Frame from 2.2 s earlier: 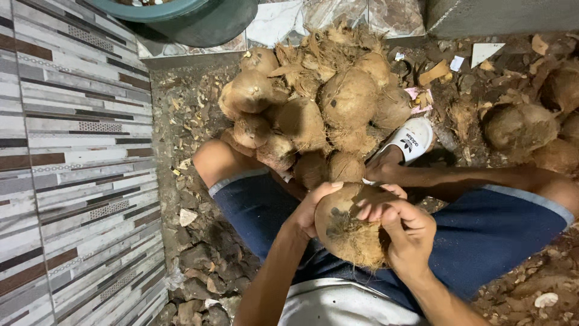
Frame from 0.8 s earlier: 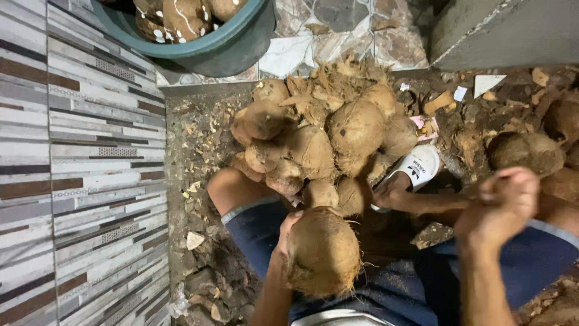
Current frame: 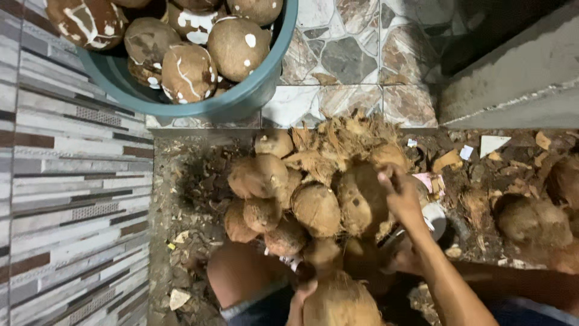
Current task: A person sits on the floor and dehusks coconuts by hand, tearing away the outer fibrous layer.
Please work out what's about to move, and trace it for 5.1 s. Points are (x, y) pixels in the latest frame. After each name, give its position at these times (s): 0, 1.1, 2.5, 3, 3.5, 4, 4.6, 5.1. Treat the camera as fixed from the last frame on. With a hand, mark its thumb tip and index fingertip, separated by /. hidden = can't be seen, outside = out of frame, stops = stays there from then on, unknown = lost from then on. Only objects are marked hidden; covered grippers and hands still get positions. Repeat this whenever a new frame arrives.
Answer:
brown coconut with fibrous tuft: (340, 303) hidden outside outside outside outside outside outside
right hand: (382, 181)/(382, 169) (358, 184)/(363, 164) outside outside outside outside outside outside

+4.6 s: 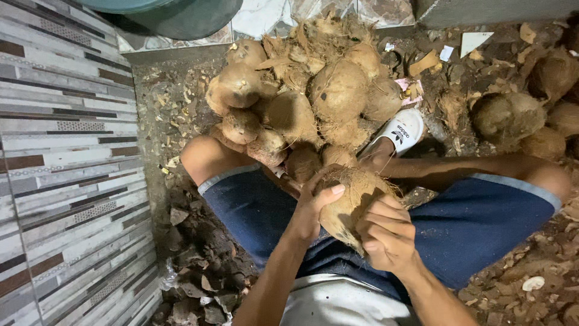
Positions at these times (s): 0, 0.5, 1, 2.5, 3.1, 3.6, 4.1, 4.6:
left hand: (342, 193)/(344, 171) (344, 192)/(343, 166) (343, 195)/(344, 167) (343, 198)/(352, 180) (343, 194)/(351, 176) (341, 196)/(352, 178) (338, 186)/(358, 192) (342, 182)/(358, 182)
right hand: (369, 247)/(371, 248) (377, 245)/(373, 250) (375, 260)/(373, 254) (368, 258)/(369, 263) (373, 250)/(369, 258) (364, 262)/(371, 258) (362, 253)/(360, 244) (384, 217)/(361, 214)

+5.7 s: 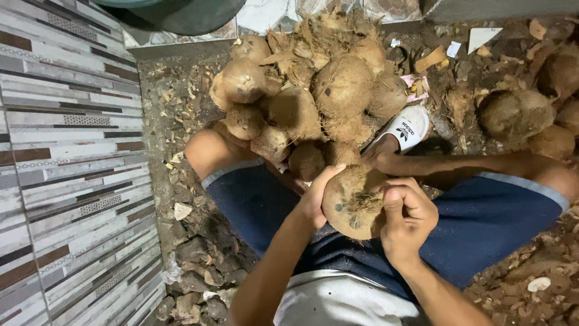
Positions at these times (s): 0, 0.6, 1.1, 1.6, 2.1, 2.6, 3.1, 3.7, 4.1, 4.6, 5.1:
brown coconut with fibrous tuft: (356, 202) (334, 155) (316, 169) (318, 167) (315, 168) (314, 170) (314, 168) (313, 169) (313, 170) (317, 169) (317, 165)
left hand: (317, 235)/(345, 170) (344, 162)/(332, 124) (334, 163)/(329, 151) (326, 157)/(325, 144) (320, 154)/(320, 144) (324, 155)/(323, 148) (324, 154)/(322, 147) (325, 155)/(322, 148) (323, 152)/(319, 147) (317, 149)/(307, 150) (318, 144)/(315, 150)
right hand: (392, 192)/(378, 205) (359, 133)/(350, 144) (330, 147)/(328, 154) (320, 156)/(327, 156) (317, 167)/(322, 160) (318, 150)/(323, 156) (323, 148)/(327, 158) (330, 144)/(333, 156) (332, 146)/(332, 154) (322, 158)/(324, 151) (331, 153)/(331, 155)

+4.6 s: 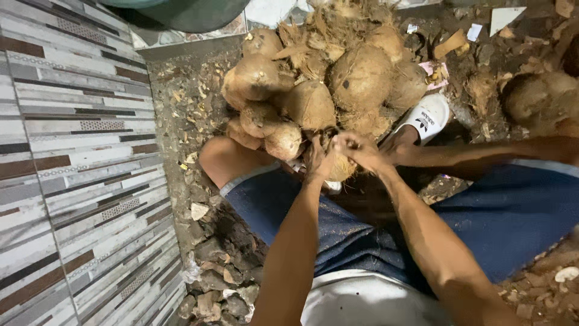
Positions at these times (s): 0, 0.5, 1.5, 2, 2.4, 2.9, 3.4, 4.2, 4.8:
brown coconut with fibrous tuft: (335, 161) (334, 157) (338, 158) (325, 156) (322, 151) (324, 148) (327, 149) (335, 149) (333, 147)
left hand: (334, 141)/(323, 143) (334, 136)/(331, 142) (359, 145)/(324, 141) (335, 131)/(311, 135) (338, 138)/(314, 138) (344, 137)/(314, 140) (345, 137)/(309, 146) (329, 142)/(323, 147) (353, 140)/(318, 142)
right hand: (339, 150)/(340, 143) (348, 144)/(348, 147) (360, 141)/(356, 148) (345, 148)/(346, 147) (333, 147)/(329, 156) (335, 155)/(338, 157) (344, 147)/(348, 148) (345, 176)/(346, 179) (344, 177)/(351, 180)

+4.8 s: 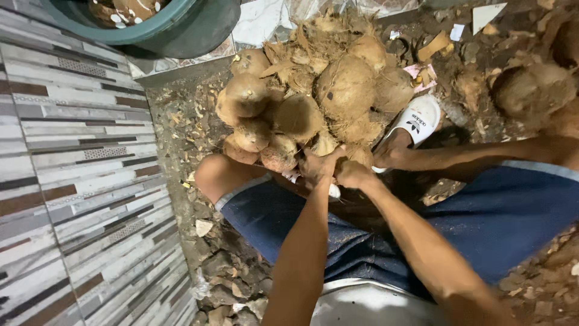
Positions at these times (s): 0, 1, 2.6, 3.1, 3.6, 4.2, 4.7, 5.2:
brown coconut with fibrous tuft: (323, 158) (312, 159) (312, 167) (313, 170) (314, 174) (312, 158) (318, 161) (369, 172)
strip of coconut husk: hidden (329, 202) (289, 47) (291, 71) (291, 74) hidden hidden hidden
left hand: (340, 150)/(308, 154) (307, 135)/(285, 149) (318, 176)/(299, 180) unknown
right hand: (336, 186)/(344, 189) (347, 220)/(354, 223) (277, 64)/(295, 37) (283, 107)/(293, 63) (283, 109)/(291, 60) (303, 104)/(305, 81) (350, 158)/(354, 143) (411, 158)/(389, 137)

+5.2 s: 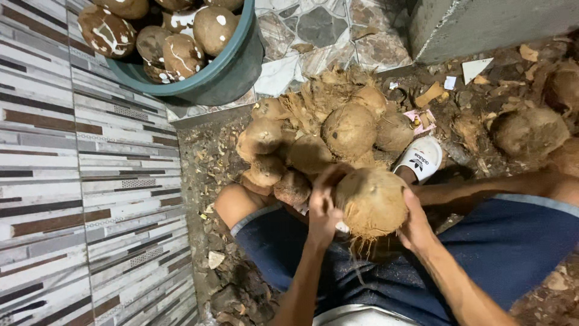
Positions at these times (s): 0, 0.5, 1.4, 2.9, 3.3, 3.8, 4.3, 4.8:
brown coconut with fibrous tuft: (371, 203) (364, 210) (359, 228) (346, 236) (351, 246) (355, 227) (351, 222) (365, 207)
left hand: (351, 211)/(338, 166) (323, 206)/(356, 187) (326, 204)/(359, 200) (320, 213)/(354, 209) (327, 222)/(358, 212) (330, 200)/(352, 199) (319, 193)/(344, 191) (328, 187)/(355, 183)
right hand: (408, 191)/(390, 173) (392, 238)/(395, 192) (396, 202)/(379, 185) (380, 218)/(384, 245) (391, 244)/(384, 267) (410, 185)/(392, 245) (364, 241)/(360, 231) (416, 188)/(394, 206)

